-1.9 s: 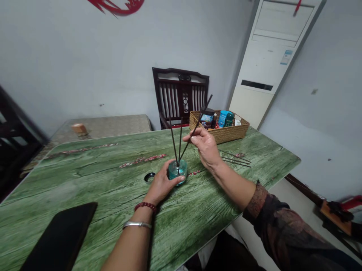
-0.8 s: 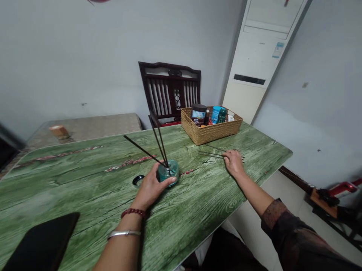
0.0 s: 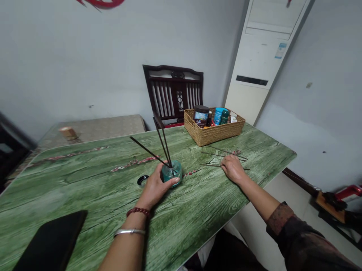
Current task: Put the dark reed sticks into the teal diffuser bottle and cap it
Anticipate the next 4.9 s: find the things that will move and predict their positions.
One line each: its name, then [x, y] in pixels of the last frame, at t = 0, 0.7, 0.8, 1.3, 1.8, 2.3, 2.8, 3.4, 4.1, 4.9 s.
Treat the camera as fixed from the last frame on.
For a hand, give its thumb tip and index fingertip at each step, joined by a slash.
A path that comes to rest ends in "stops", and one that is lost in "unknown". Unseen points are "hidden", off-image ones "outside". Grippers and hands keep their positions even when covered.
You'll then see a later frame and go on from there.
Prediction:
dark reed stick: [222, 166] [179, 133] [175, 135] [171, 141] stops
dark reed stick: hidden hidden hidden [224, 158] [224, 158] [226, 161] [214, 141] [179, 131] [156, 143] [156, 143]
right hand: [222, 166]/[221, 167] [180, 134]/[182, 135] [175, 137]/[179, 138] [186, 149]/[183, 148] [234, 154]/[230, 152] [223, 160]/[223, 158] [218, 146]/[216, 144] [175, 137]/[178, 135] [212, 148]/[208, 147] [226, 156]/[225, 155]

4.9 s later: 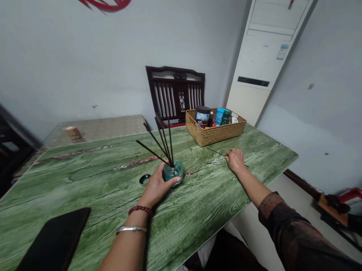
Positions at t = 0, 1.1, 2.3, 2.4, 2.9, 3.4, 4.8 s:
teal glass diffuser bottle: [173, 173] [174, 173] [161, 148] [162, 146] [185, 171] stops
dark reed stick: [223, 154] [157, 139] hidden hidden hidden hidden hidden
bunch of dark reed sticks: hidden hidden [151, 123] [152, 122] [155, 122] [155, 122] [167, 136]
left hand: [180, 177]/[172, 164] [180, 177]/[172, 163] [167, 149]/[160, 141] [168, 147]/[160, 140] [155, 157]/[145, 146] [161, 158]/[149, 143] [183, 165]/[180, 156]
right hand: [227, 157]/[226, 156] [180, 138]/[181, 134] [186, 160]/[183, 158] [186, 160]/[183, 158] [189, 155]/[188, 150] [184, 147]/[181, 136] [161, 155]/[173, 132]

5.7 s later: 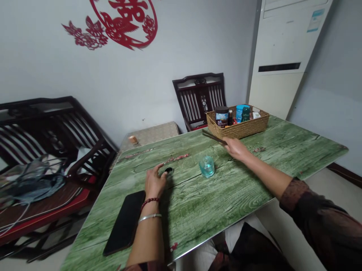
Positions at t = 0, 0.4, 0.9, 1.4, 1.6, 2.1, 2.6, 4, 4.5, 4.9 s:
silver ring cap: [169, 172] [180, 168] [192, 158] [211, 153] [210, 154] [215, 149] [221, 149] [226, 148] [228, 146] [225, 149]
bunch of dark reed sticks: [221, 140] [246, 153] [249, 152] stops
right hand: [223, 145]/[223, 145] [238, 154]/[243, 150] [242, 151]/[247, 149] [212, 171]/[210, 154] [205, 177]/[203, 158] [203, 176]/[203, 158] [203, 176]/[202, 160] stops

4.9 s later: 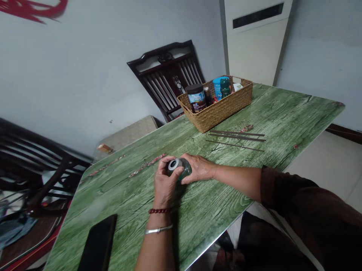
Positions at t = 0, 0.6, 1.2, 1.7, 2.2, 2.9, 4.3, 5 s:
teal glass diffuser bottle: [182, 170] [182, 170] [182, 170] [182, 170] [182, 169] [181, 171] [167, 167] [167, 167]
silver ring cap: [174, 164] [176, 163] [176, 165] [173, 166] [174, 165] [175, 165] [163, 158] [163, 158]
left hand: [183, 166]/[174, 159] [180, 165]/[175, 161] [182, 168]/[176, 160] [184, 164]/[172, 162] [179, 168]/[175, 158] [174, 170]/[168, 153] [131, 185]/[141, 190] [170, 182]/[160, 194]
right hand: [181, 184]/[179, 163] [181, 185]/[179, 163] [181, 184]/[179, 162] [182, 184]/[179, 164] [180, 185]/[179, 163] [181, 186]/[179, 163] [178, 139]/[187, 143] [186, 167]/[203, 169]

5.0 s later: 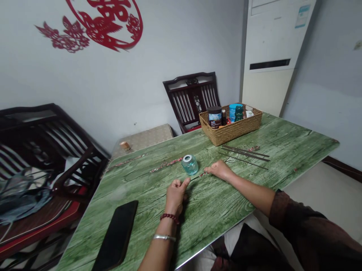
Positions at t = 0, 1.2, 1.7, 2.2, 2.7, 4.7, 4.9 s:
silver ring cap: [187, 159] [187, 159] [187, 160] [187, 159] [187, 159] [170, 174] [170, 174]
left hand: [191, 178]/[179, 187] [189, 161]/[185, 154] [179, 162]/[177, 153] [174, 162]/[176, 154] [176, 162]/[176, 154] [196, 168]/[187, 157] [199, 169]/[191, 157]
right hand: [202, 170]/[216, 174] [190, 174]/[189, 158] [189, 175]/[188, 159] [189, 175]/[189, 158] [189, 175]/[188, 158] [191, 172]/[191, 154] [211, 161]/[209, 156]

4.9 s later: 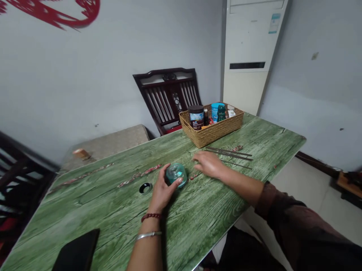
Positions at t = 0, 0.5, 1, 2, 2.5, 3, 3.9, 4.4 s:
teal glass diffuser bottle: [176, 176] [189, 173] stops
dark reed stick: hidden [226, 162] [213, 124] [184, 143] stops
dark reed stick: hidden hidden hidden hidden [227, 153] [227, 154] [216, 140] [192, 136]
left hand: [182, 178]/[172, 165] [195, 176]/[186, 164] stops
right hand: [195, 168]/[192, 161] [229, 160]/[229, 161] [209, 137]/[210, 134] [214, 147]/[212, 147] [224, 155]/[223, 154] [224, 155]/[225, 156] [216, 142]/[216, 140] [188, 141]/[194, 139]

